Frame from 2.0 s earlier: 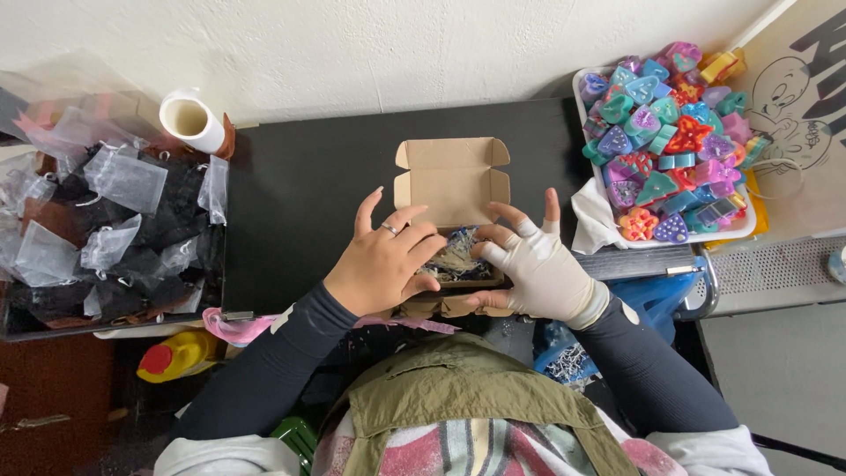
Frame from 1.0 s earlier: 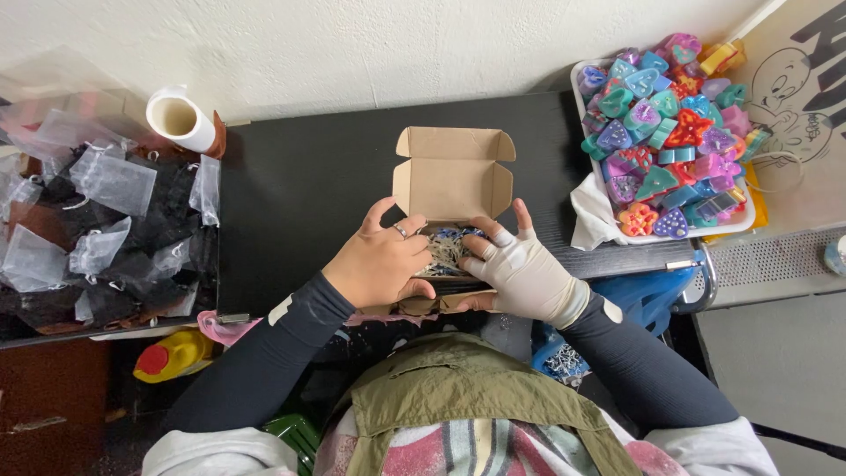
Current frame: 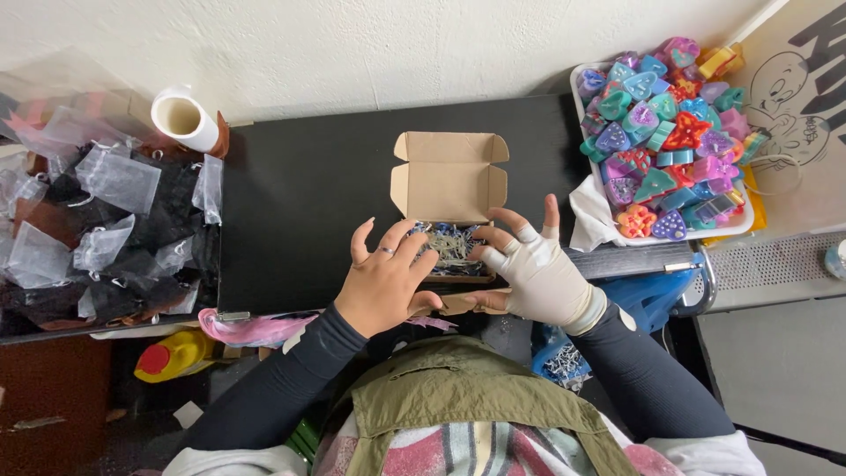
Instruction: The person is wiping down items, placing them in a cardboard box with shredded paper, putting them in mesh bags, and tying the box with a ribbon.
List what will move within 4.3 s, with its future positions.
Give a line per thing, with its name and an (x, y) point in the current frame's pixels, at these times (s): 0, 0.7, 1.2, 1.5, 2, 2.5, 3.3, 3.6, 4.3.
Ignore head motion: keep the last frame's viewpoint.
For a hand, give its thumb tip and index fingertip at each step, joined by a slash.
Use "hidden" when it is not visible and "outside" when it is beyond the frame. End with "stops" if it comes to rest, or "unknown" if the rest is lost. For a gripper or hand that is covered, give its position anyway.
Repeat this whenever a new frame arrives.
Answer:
cardboard box: (448, 214) (448, 216) (456, 218) (458, 215) (472, 212) stops
blue and white shredded paper: (451, 249) (458, 250) (460, 254) (474, 249) stops
white wipe: (591, 217) (591, 217) (591, 217) (591, 217) (575, 227) hidden hidden (664, 204) (574, 260)
red butterfly candle: (686, 132) (686, 132) (686, 132) (686, 132) (686, 132) (686, 132) (729, 119) (610, 228) (504, 279)
left hand: (446, 298)/(426, 261) (462, 306)/(441, 264) (449, 310)/(433, 285) (436, 293)/(435, 283) (447, 298)/(441, 264) (445, 298)/(440, 269) (437, 291)/(435, 266) (480, 297)/(473, 258) (506, 308)/(515, 258)
right hand: (471, 305)/(478, 262) (467, 299)/(474, 257) (477, 298)/(486, 260) (516, 269)/(525, 252) (562, 255)/(576, 247) (721, 173)/(732, 153) (723, 159)/(758, 137) (601, 254)/(639, 225) (534, 305)/(542, 262)

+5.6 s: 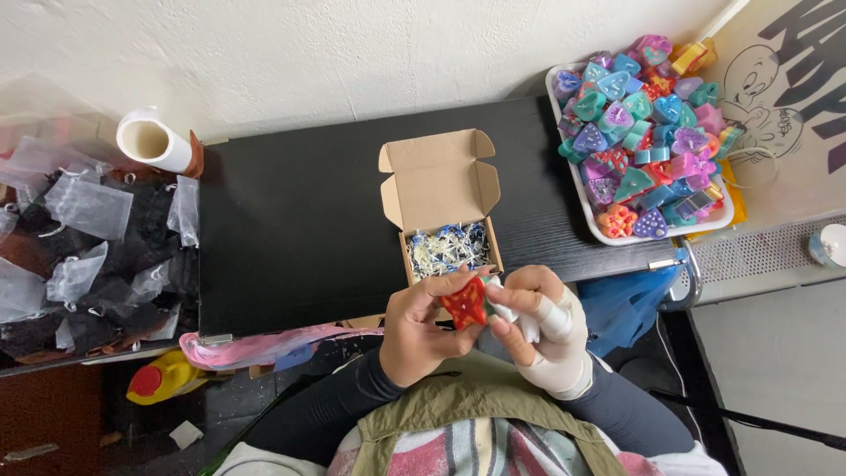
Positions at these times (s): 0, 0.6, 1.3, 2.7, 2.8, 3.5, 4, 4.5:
white wipe: (509, 308) (513, 297) (505, 314) (516, 322) (513, 337) (655, 235) (724, 185) hidden
red butterfly candle: (465, 304) (473, 328) (479, 306) (491, 341) (492, 338) (323, 265) (330, 264) (330, 266)
left hand: (481, 328)/(471, 278) (470, 346)/(465, 308) (487, 344)/(477, 276) (472, 343)/(474, 331) (477, 345)/(473, 326) (341, 266)/(299, 245) (366, 267)/(303, 251) (363, 273)/(271, 239)
right hand: (498, 312)/(496, 288) (540, 296)/(525, 263) (477, 337)/(498, 318) (485, 366)/(501, 342) (490, 386)/(507, 359) (670, 219)/(687, 216) (657, 212)/(669, 193) (761, 182)/(772, 182)

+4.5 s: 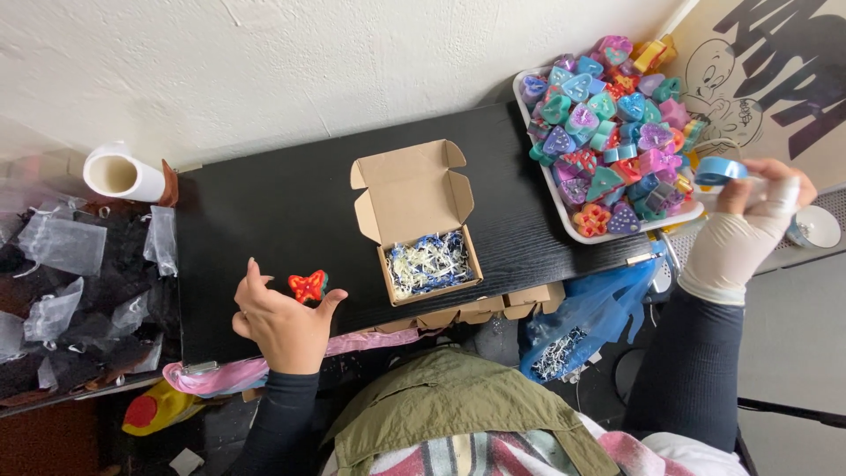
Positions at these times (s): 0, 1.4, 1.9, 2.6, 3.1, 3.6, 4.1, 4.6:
white wipe: hidden (473, 312) (459, 354) (478, 365) (484, 373) (498, 311) (486, 353) (478, 355)
blue heart candle: (719, 171) (445, 328) (426, 311) (467, 351) (459, 358) (451, 350) (456, 383) (460, 371)
left hand: (347, 290)/(252, 264) (455, 343)/(428, 259) (444, 326)/(433, 278) (476, 365)/(487, 328) (463, 384)/(480, 348) (448, 360)/(434, 278) (457, 402)/(436, 282) (461, 385)/(440, 274)
right hand: (722, 175)/(733, 174) (472, 339)/(454, 295) (467, 352)/(461, 345) (496, 366)/(446, 319) (470, 367)/(434, 349) (509, 357)/(479, 291) (487, 393)/(468, 371) (488, 393)/(458, 363)

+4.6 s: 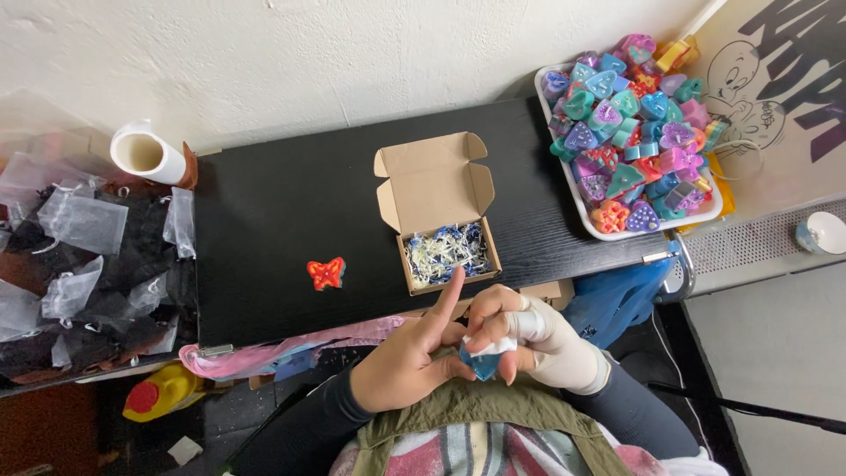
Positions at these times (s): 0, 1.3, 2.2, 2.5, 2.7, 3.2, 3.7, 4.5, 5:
white wipe: (494, 346) hidden (500, 299) (493, 305) (493, 260) (454, 313) (430, 339) (487, 343) (483, 303)
blue heart candle: (480, 361) (290, 276) stops
purple and teal heart candle: (625, 132) hidden (467, 292) (451, 306) (455, 319) (454, 333) (419, 296) (457, 328) (435, 328)
left hand: (474, 376)/(457, 264) (300, 285)/(284, 272) (461, 339)/(449, 279) (452, 328)/(450, 290) (446, 332)/(452, 297) (453, 349)/(439, 262) (416, 324)/(420, 271) (480, 352)/(473, 302) (448, 364)/(447, 287)
right hand: (505, 384)/(474, 353) (617, 148)/(640, 101) (476, 303)/(475, 249) (480, 314)/(469, 255) (508, 277)/(499, 229) (473, 342)/(460, 315) (454, 354)/(448, 360) (478, 328)/(460, 328) (550, 242)/(456, 251)

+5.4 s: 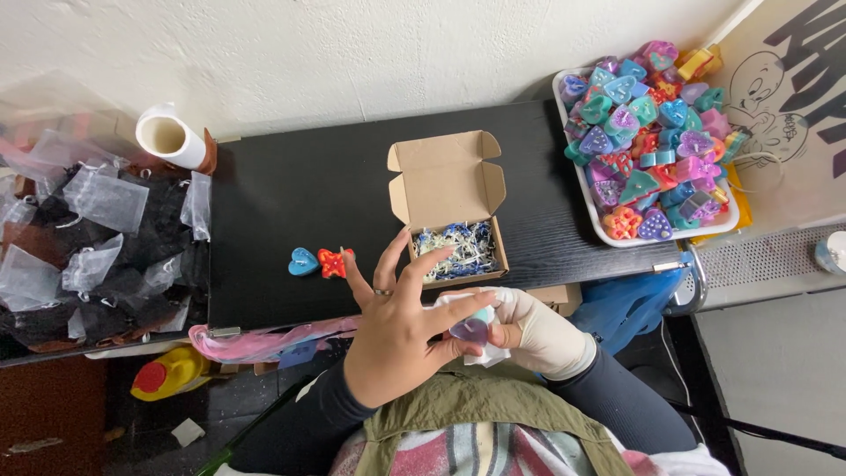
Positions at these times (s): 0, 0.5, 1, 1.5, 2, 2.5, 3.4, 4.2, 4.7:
white wipe: (486, 341) (496, 344) (514, 295) (454, 301) (469, 317) (403, 302) (497, 215) (527, 212) (527, 212)
purple and teal heart candle: (472, 325) (469, 317) (444, 305) (458, 277) (442, 300) (427, 295) (289, 300) (282, 295) (282, 295)
white mesh bag: (196, 205) (196, 205) (196, 205) (196, 205) (196, 205) (196, 205) (196, 205) (196, 205) (148, 194)
left hand: (485, 349)/(490, 300) (462, 343)/(469, 283) (453, 337)/(440, 279) (432, 293)/(471, 281) (413, 311)/(463, 284) (433, 322)/(429, 288) (314, 310)/(297, 281) (250, 227)/(216, 221) (155, 228)/(158, 219)
right hand: (495, 326)/(454, 301) (479, 319)/(452, 304) (507, 303)/(497, 289) (470, 310)/(449, 295) (506, 340)/(476, 330) (468, 329)/(441, 313) (527, 247)/(535, 216) (564, 219)/(555, 211) (560, 218)/(552, 212)

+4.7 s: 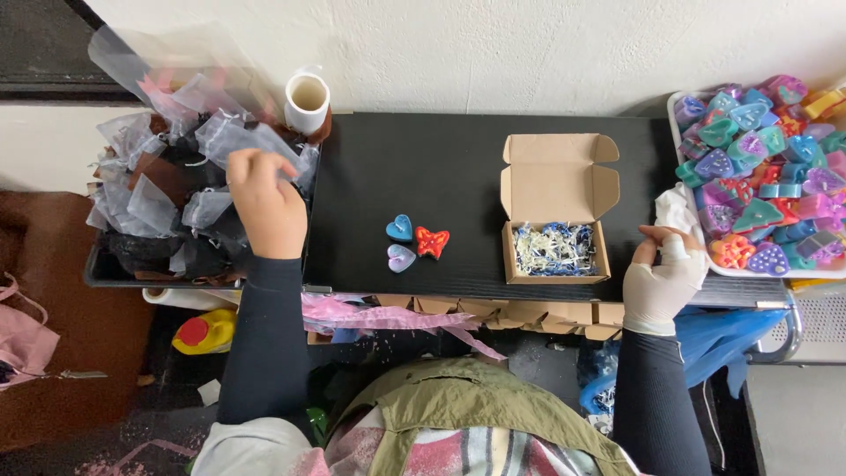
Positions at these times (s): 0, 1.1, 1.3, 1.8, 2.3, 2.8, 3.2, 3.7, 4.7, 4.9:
red butterfly candle: (431, 242) (431, 242) (431, 242) (431, 242) (431, 242) (431, 242) (431, 242) (431, 242) (434, 239) (470, 296)
white mesh bag: (280, 148) (278, 218) (278, 229) (274, 220) (377, 274) (425, 311) (429, 342) (424, 382) hidden hidden
black mesh bag: hidden hidden hidden hidden (418, 219) (481, 289) (497, 342) (476, 343) (384, 296) (417, 294)
left hand: (278, 179)/(284, 171) (266, 187)/(272, 187) (305, 223)/(280, 220) (281, 189)/(273, 190) (373, 241)/(368, 235) (418, 283)/(422, 269) (444, 288)/(458, 288) (426, 318)/(498, 313) (392, 308)/(380, 277) (419, 305)/(414, 272)
right hand: (649, 245)/(643, 237) (651, 238)/(645, 235) (653, 240)/(647, 236) (657, 243)/(650, 235) (602, 270)/(601, 264) (522, 297)/(549, 297) (515, 324)/(527, 309) (505, 359)/(534, 344) (437, 260)/(433, 205) (480, 324)/(468, 269)

